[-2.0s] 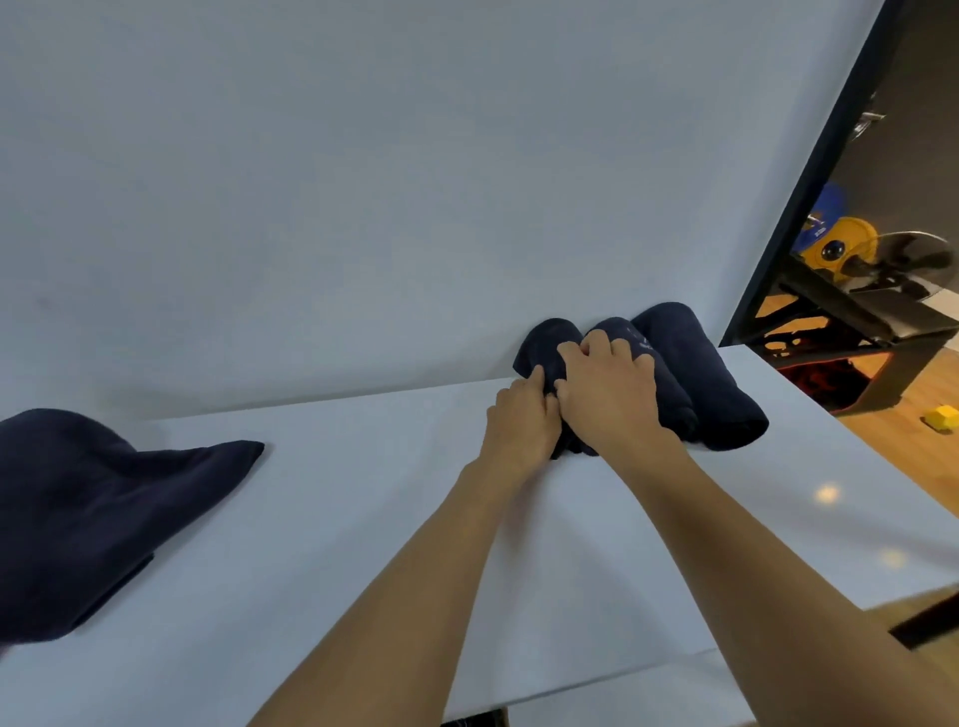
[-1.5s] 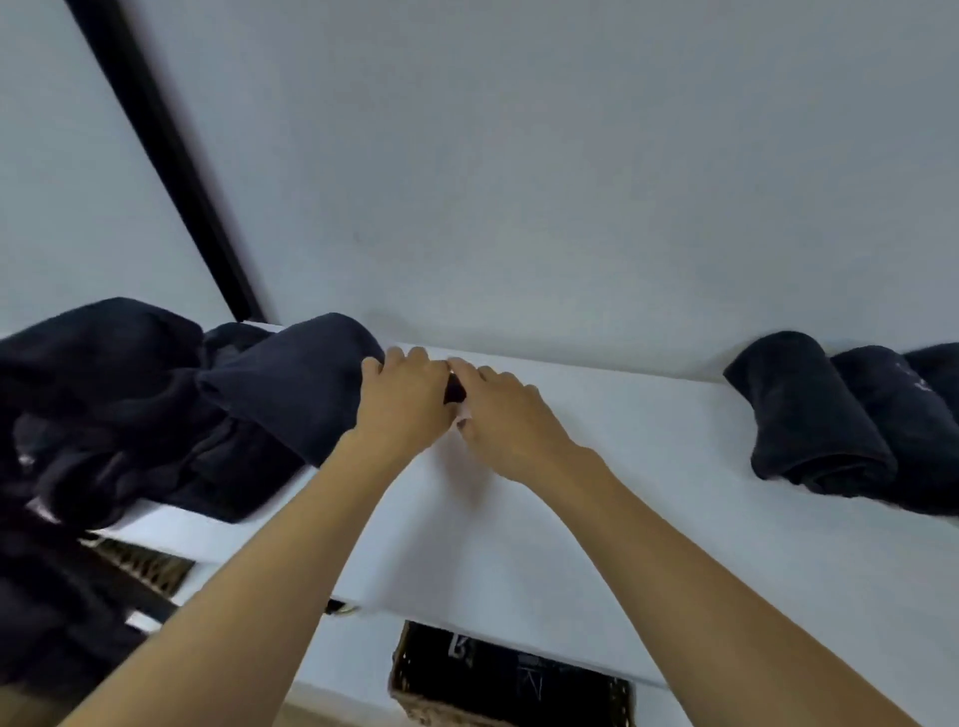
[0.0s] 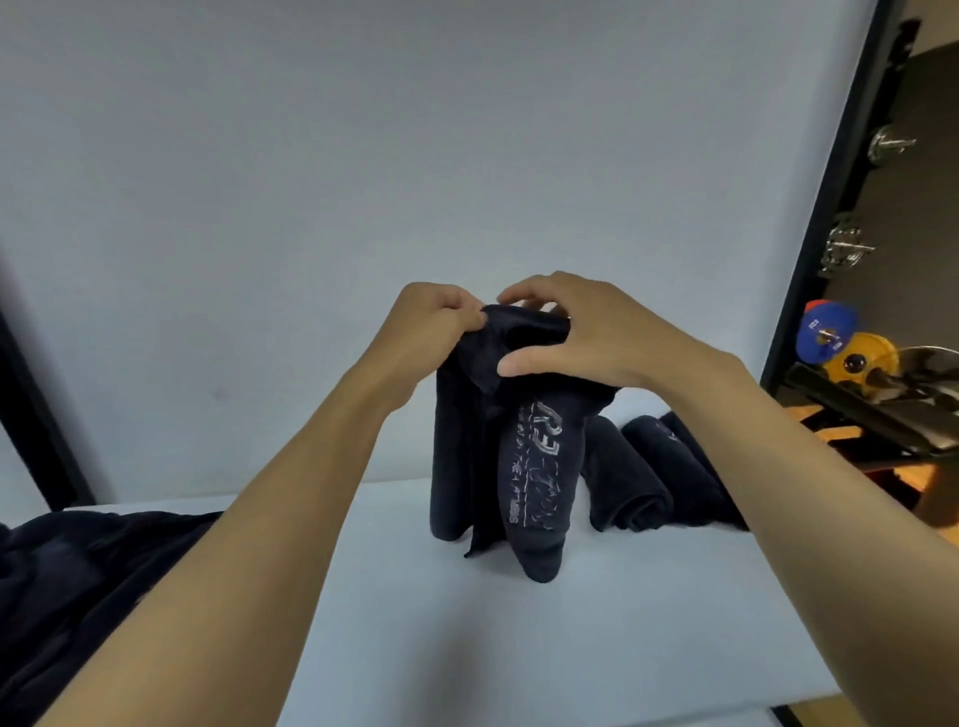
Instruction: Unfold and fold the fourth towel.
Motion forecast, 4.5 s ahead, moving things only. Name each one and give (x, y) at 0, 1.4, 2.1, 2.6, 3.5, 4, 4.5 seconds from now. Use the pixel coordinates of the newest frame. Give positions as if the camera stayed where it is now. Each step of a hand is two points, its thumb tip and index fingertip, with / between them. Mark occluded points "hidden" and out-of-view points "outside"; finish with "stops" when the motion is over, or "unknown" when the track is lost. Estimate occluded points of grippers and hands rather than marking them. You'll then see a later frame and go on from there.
navy towel with white logo: (512, 435) (481, 433) (478, 457) (419, 425) (433, 225) (321, 481) (412, 604)
left hand: (476, 321)/(487, 329) (475, 314)/(492, 262) (489, 286)/(488, 271) (331, 262)/(333, 252) outside (194, 225)/(212, 224) (310, 476)/(304, 474)
right hand: (498, 360)/(495, 308) (488, 252)/(485, 265) (468, 281)/(472, 269) (577, 298)/(597, 294) outside (635, 224)/(672, 263) (567, 454)/(577, 466)

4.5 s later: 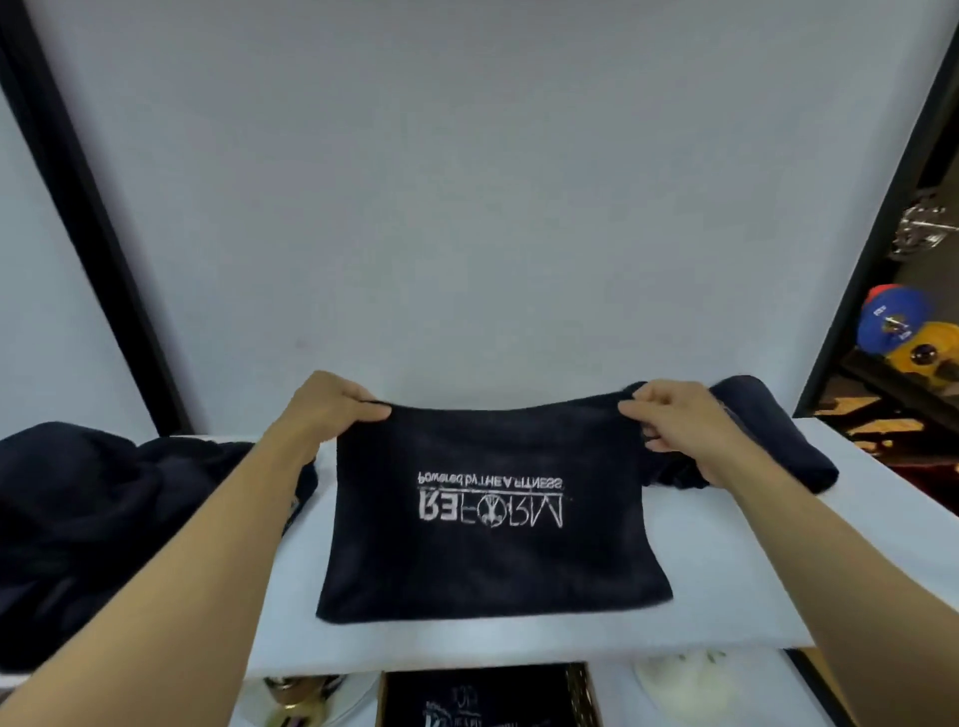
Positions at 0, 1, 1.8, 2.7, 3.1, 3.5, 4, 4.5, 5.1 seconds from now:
navy towel with white logo: (491, 510) (485, 480) (495, 562) (497, 535) (484, 512) (478, 564) (490, 587) (490, 559) (495, 553)
left hand: (389, 412)/(383, 411) (377, 528)/(382, 515) (378, 475)/(354, 448) (415, 428)/(405, 406) (404, 647)/(424, 557) (333, 693)/(349, 679) (375, 486)/(379, 472) (390, 454)/(382, 454) (396, 440)/(381, 424)
right hand: (622, 405)/(632, 417) (574, 527)/(565, 509) (581, 458)/(584, 438) (561, 431)/(550, 427) (581, 617)/(563, 558) (628, 664)/(622, 668) (599, 480)/(589, 473) (586, 437)/(593, 445) (574, 424)/(592, 424)

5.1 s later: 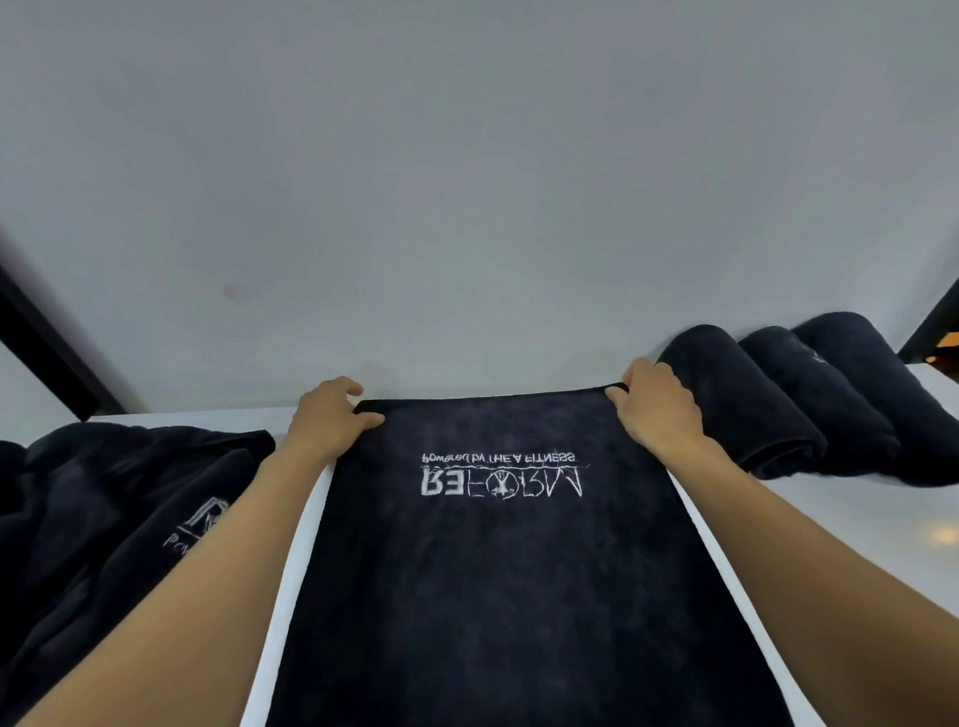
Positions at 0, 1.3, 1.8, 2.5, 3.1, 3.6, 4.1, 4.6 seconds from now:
navy towel with white logo: (512, 555) (484, 651) (484, 491) (485, 503) (469, 586) (433, 602) (455, 574) (452, 564)
left hand: (379, 414)/(360, 392) (237, 683)/(243, 703) (337, 429)/(334, 437) (422, 594)/(421, 536) (400, 636)/(407, 530) outside/(398, 693) (402, 644)/(407, 646) (407, 634)/(396, 606)
right hand: (612, 385)/(635, 384) (777, 677)/(786, 669) (615, 404)/(615, 394) (554, 436)/(570, 427) (570, 632)/(546, 645) outside/(547, 691) (553, 630)/(589, 640) (510, 697)/(492, 646)

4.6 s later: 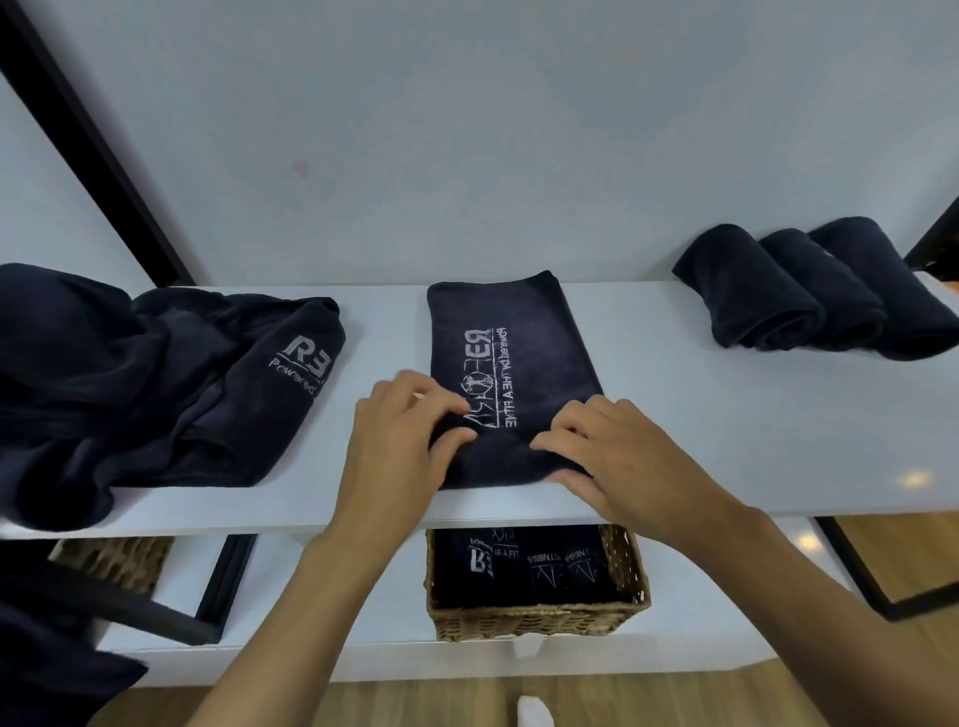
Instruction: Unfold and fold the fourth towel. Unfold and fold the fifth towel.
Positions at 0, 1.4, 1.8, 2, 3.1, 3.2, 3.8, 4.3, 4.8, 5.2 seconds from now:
navy towel with white logo: (509, 382) (505, 355) (518, 357) (513, 352) (537, 308) (555, 316) (689, 265) (687, 251) (692, 283) (692, 283)
navy towel with white logo: (247, 387) (247, 387) (247, 387) (247, 387) (247, 387) (247, 387) (247, 387) (247, 387) (274, 365) (245, 371)
left hand: (477, 425)/(467, 407) (466, 371)/(471, 369) (483, 352)/(460, 376) (484, 341)/(466, 352) (484, 291)/(443, 286) (536, 301)/(494, 284) (684, 269)/(668, 260) (659, 291)/(646, 299) (296, 359)/(265, 314) (237, 341)/(237, 345)
right hand: (551, 483)/(538, 448) (543, 408)/(529, 376) (539, 349)/(533, 354) (542, 398)/(541, 362) (560, 327)/(566, 297) (572, 318)/(580, 296) (707, 261)/(713, 264) (669, 252)/(670, 233) (315, 348)/(266, 300) (281, 328)/(275, 333)

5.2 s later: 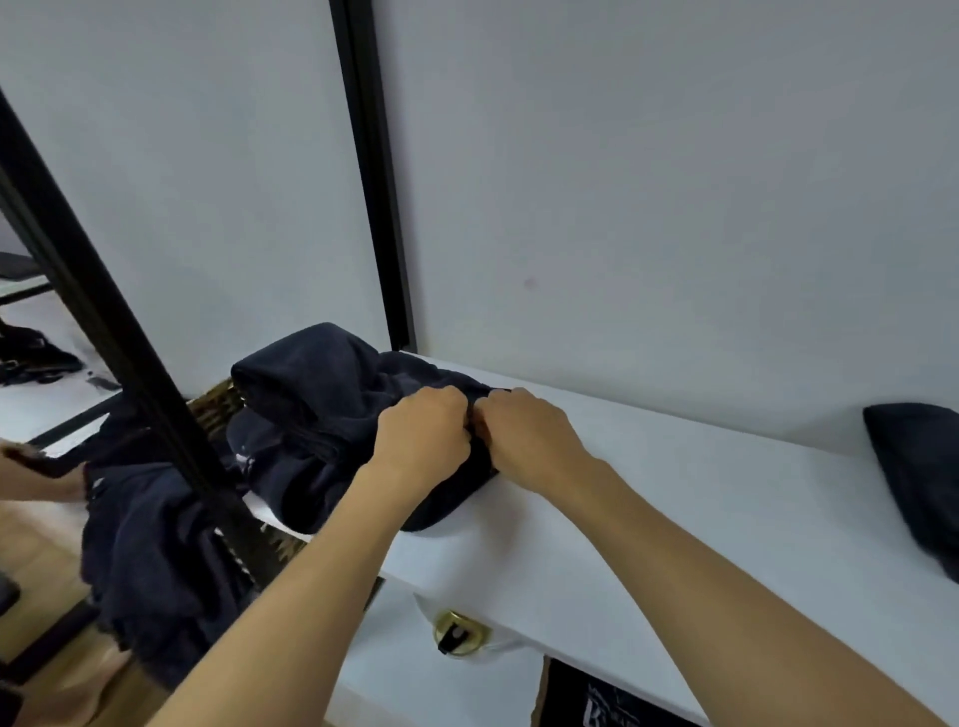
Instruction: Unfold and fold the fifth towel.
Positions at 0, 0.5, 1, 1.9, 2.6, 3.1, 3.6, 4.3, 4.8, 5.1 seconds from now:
navy towel with white logo: (447, 442) (683, 374) (740, 358) (770, 388) (772, 428) (777, 418) (747, 332) (892, 19) (707, 421) (653, 521)
left hand: (454, 421)/(452, 423) (642, 229)/(644, 226) (815, 196)/(809, 209) (890, 133)/(893, 99) (667, 178)/(683, 187) (799, 162)/(809, 176) (686, 83)/(705, 55) outside (563, 101)/(554, 156) (546, 341)/(525, 353)
right hand: (489, 420)/(482, 421) (672, 201)/(671, 211) (909, 185)/(893, 201) (864, 150)/(863, 140) (944, 150)/(936, 169) (872, 243)/(864, 210) outside unknown

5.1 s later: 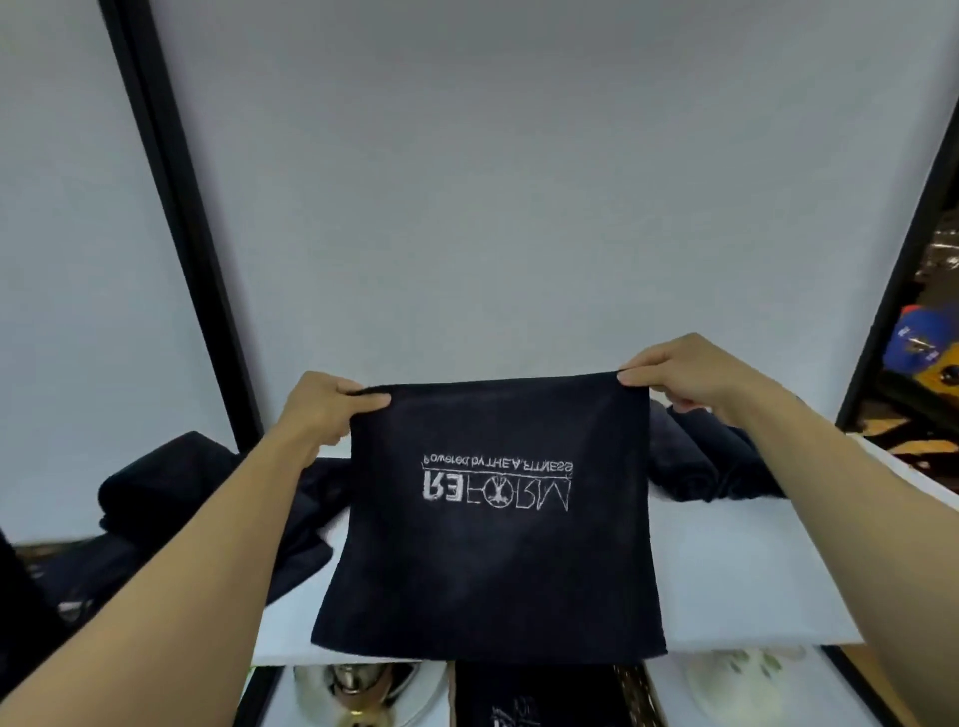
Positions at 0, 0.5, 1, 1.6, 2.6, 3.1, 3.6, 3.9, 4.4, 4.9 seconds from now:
navy towel with white logo: (498, 522) (492, 536) (483, 525) (490, 359) (519, 574) (525, 572) (525, 564) (531, 558) (532, 559) (520, 481)
left hand: (390, 402)/(376, 415) (442, 461)/(429, 427) (376, 610)/(386, 576) (369, 284)/(378, 279) (371, 658)/(385, 670) (417, 511)/(410, 489) (429, 466)/(422, 459) (423, 446)/(429, 446) (446, 448)/(448, 450) (412, 355)/(414, 357)
right hand: (627, 380)/(623, 384) (529, 461)/(528, 433) (582, 599)/(566, 557) (636, 271)/(626, 277) (688, 652)/(696, 633) (601, 494)/(599, 485) (602, 469)/(608, 464) (613, 432)/(617, 428) (599, 452)/(607, 450) (606, 342)/(605, 344)

